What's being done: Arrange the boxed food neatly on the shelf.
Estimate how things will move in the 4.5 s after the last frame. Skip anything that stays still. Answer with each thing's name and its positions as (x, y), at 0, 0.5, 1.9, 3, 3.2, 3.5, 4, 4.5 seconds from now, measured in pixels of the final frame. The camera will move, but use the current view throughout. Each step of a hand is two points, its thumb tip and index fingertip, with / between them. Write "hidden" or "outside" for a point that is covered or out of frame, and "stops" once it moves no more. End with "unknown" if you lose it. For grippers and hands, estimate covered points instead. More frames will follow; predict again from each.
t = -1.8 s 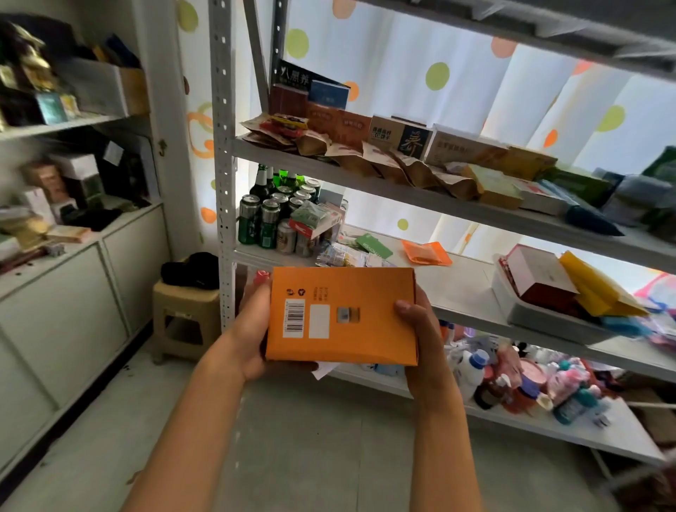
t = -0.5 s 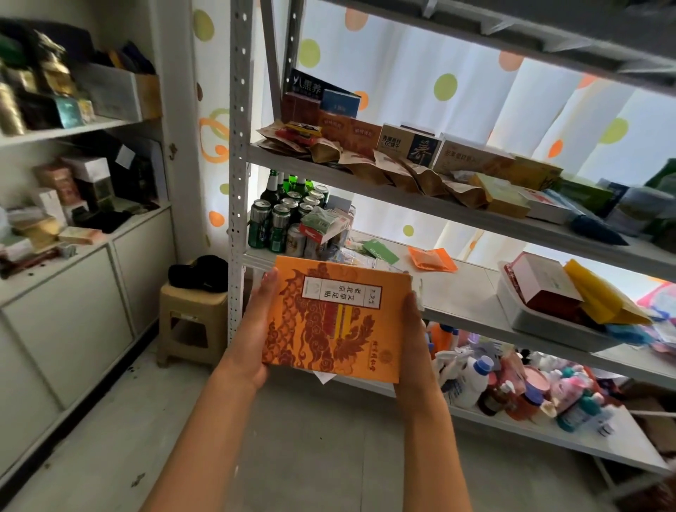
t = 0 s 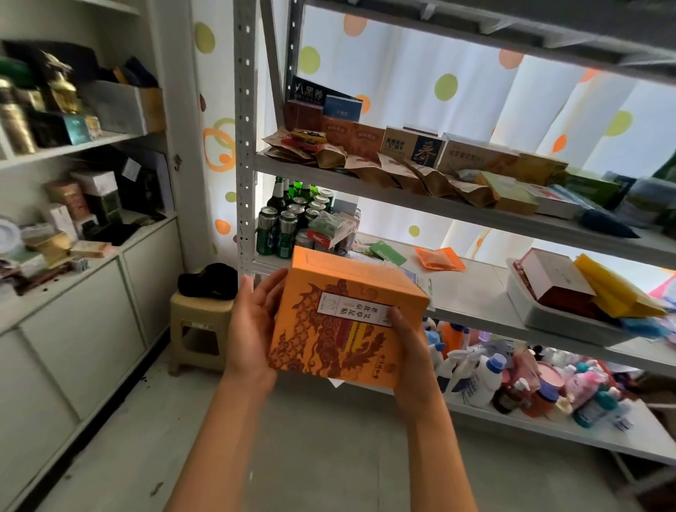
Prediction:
orange box with dragon design: (346, 320) (327, 314) (283, 171) (423, 51) (412, 47) (397, 47) (384, 63) (382, 77)
left hand: (247, 279)/(291, 274) (281, 259)/(307, 262) (300, 233)/(289, 212) (399, 74)/(379, 14) (391, 68)/(383, 17) (385, 71)/(377, 37) (347, 82)/(363, 68) (335, 96)/(344, 90)
right hand: (385, 310)/(380, 289) (392, 313)/(370, 308) (337, 226)/(380, 209) (410, 59)/(426, 34) (404, 57)/(418, 34) (395, 60)/(407, 39) (394, 85)/(397, 70) (394, 111)/(393, 99)

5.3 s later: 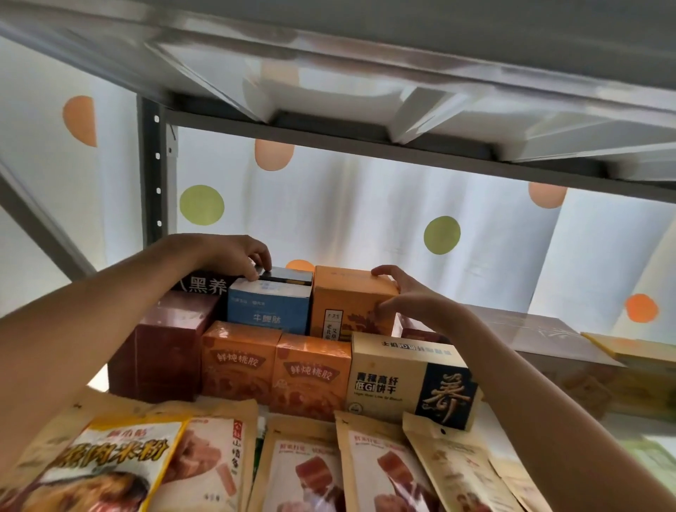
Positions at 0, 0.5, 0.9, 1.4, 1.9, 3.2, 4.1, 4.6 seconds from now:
maroon tea box: (420, 330) (420, 330) (420, 330) (432, 328) (478, 293) hidden hidden hidden
left hand: (255, 278)/(269, 273) (370, 274)/(380, 263) (407, 343)/(398, 308) (405, 349)/(400, 300) (405, 347)/(400, 300) unknown
right hand: (371, 317)/(368, 279) (410, 313)/(415, 286) (404, 321)/(424, 298) (399, 326)/(425, 312) (474, 269)/(502, 236) unknown

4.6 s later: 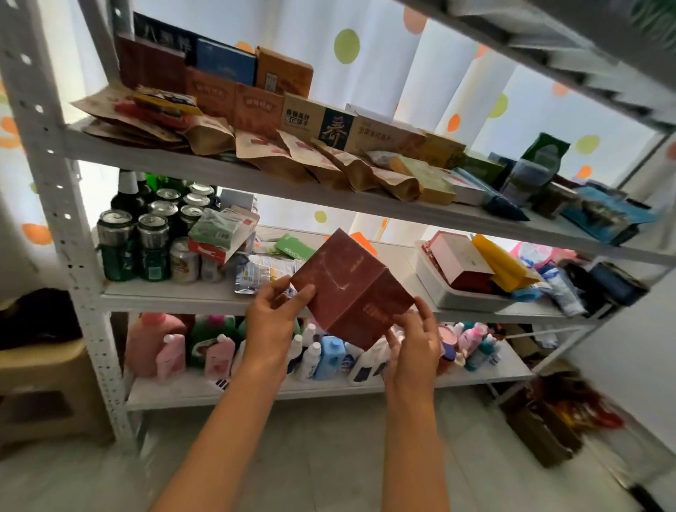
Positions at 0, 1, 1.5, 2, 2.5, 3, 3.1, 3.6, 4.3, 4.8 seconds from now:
maroon tea box: (352, 288) (354, 289) (340, 287) (337, 288) (361, 308) (407, 335) (418, 332) (492, 212) (445, 74) (371, 57)
left hand: (311, 286)/(294, 275) (315, 313)/(299, 284) (275, 299)/(288, 284) (293, 294)/(285, 282) (306, 310)/(306, 301) (356, 329)/(361, 322) (374, 327)/(381, 321) (451, 222)/(459, 202) (406, 89)/(421, 43) (353, 56)/(351, 35)
right hand: (398, 312)/(413, 295) (406, 310)/(410, 290) (384, 294)/(398, 284) (394, 306)/(395, 292) (397, 312)/(420, 305) (428, 334)/(460, 322) (440, 336)/(463, 321) (499, 223)/(519, 198) (437, 81)/(446, 57) (369, 59)/(372, 42)

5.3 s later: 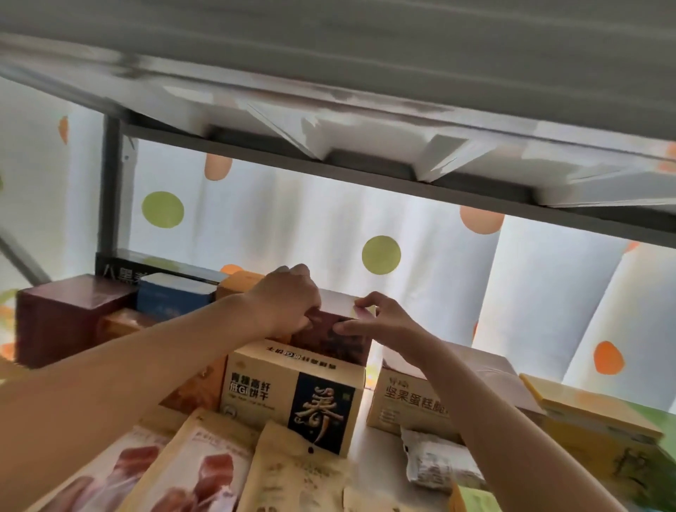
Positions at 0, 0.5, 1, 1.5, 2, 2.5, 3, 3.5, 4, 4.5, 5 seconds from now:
maroon tea box: (333, 327) (336, 343) (336, 343) (336, 343) (336, 343) (336, 343) (336, 343) (336, 343) (336, 343) hidden hidden
beige and brown nut cake crisps box: (444, 394) (444, 394) (444, 394) (447, 398) (451, 385) (493, 321) (564, 362) hidden hidden hidden hidden
left hand: (313, 318)/(316, 311) (324, 345)/(301, 347) (380, 348)/(351, 345) (408, 404)/(391, 344) (412, 396)/(398, 356) (433, 319)/(426, 253) (483, 309)/(503, 267) outside/(636, 430) unknown
right hand: (336, 328)/(353, 309) (352, 328)/(344, 343) (416, 331)/(419, 346) (490, 356)/(500, 361) (489, 350)/(503, 362) (550, 298)/(532, 307) (627, 349)/(560, 343) unknown

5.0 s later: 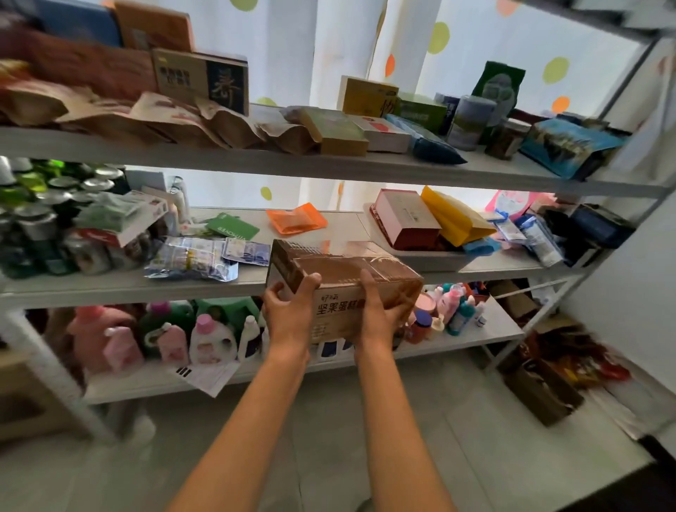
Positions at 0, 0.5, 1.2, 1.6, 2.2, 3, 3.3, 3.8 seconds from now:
beige and brown nut cake crisps box: (344, 292) (334, 322) (296, 332) (306, 329) (303, 355) (285, 329) (310, 315) (350, 269)
left hand: (324, 271)/(288, 279) (284, 281)/(277, 301) (263, 309)/(261, 327) (277, 308)/(273, 318) (244, 317)/(235, 323) (290, 314)/(230, 290) (333, 318)/(281, 275) (340, 258)/(288, 249)
right hand: (363, 269)/(405, 292) (378, 301)/(382, 306) (332, 313)/(329, 322) (352, 315)/(349, 324) (365, 316)/(358, 329) (335, 357)/(314, 358) (355, 349)/(333, 346) (420, 276)/(415, 276)

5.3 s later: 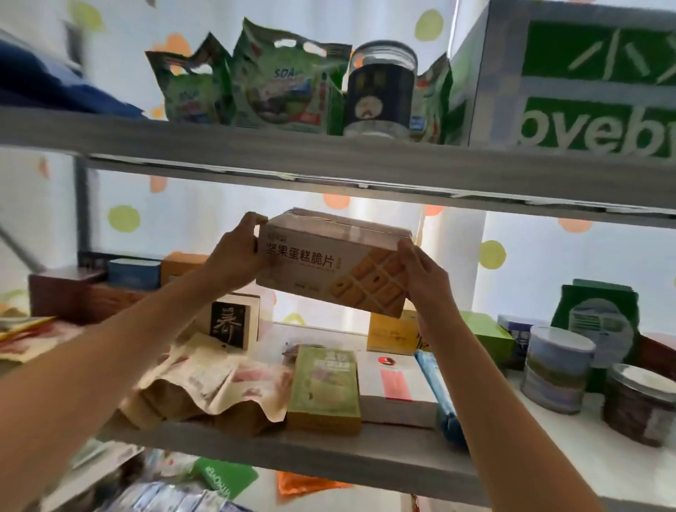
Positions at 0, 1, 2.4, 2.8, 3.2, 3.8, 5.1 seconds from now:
beige and brown nut cake crisps box: (333, 262) (309, 292) (305, 312) stops
yellow fiber drink box: (399, 333) (399, 333) (399, 333) (402, 324) (401, 311) (374, 311) outside
left hand: (280, 254)/(266, 225) (268, 290)/(269, 280) (329, 315)/(326, 303) (355, 334)/(358, 311) (355, 335)/(349, 324) (365, 327)/(339, 286) outside
right hand: (399, 245)/(389, 251) (344, 279)/(342, 271) (370, 296)/(369, 291) (395, 326)/(396, 299) (389, 316)/(392, 297) (369, 304)/(376, 269) outside

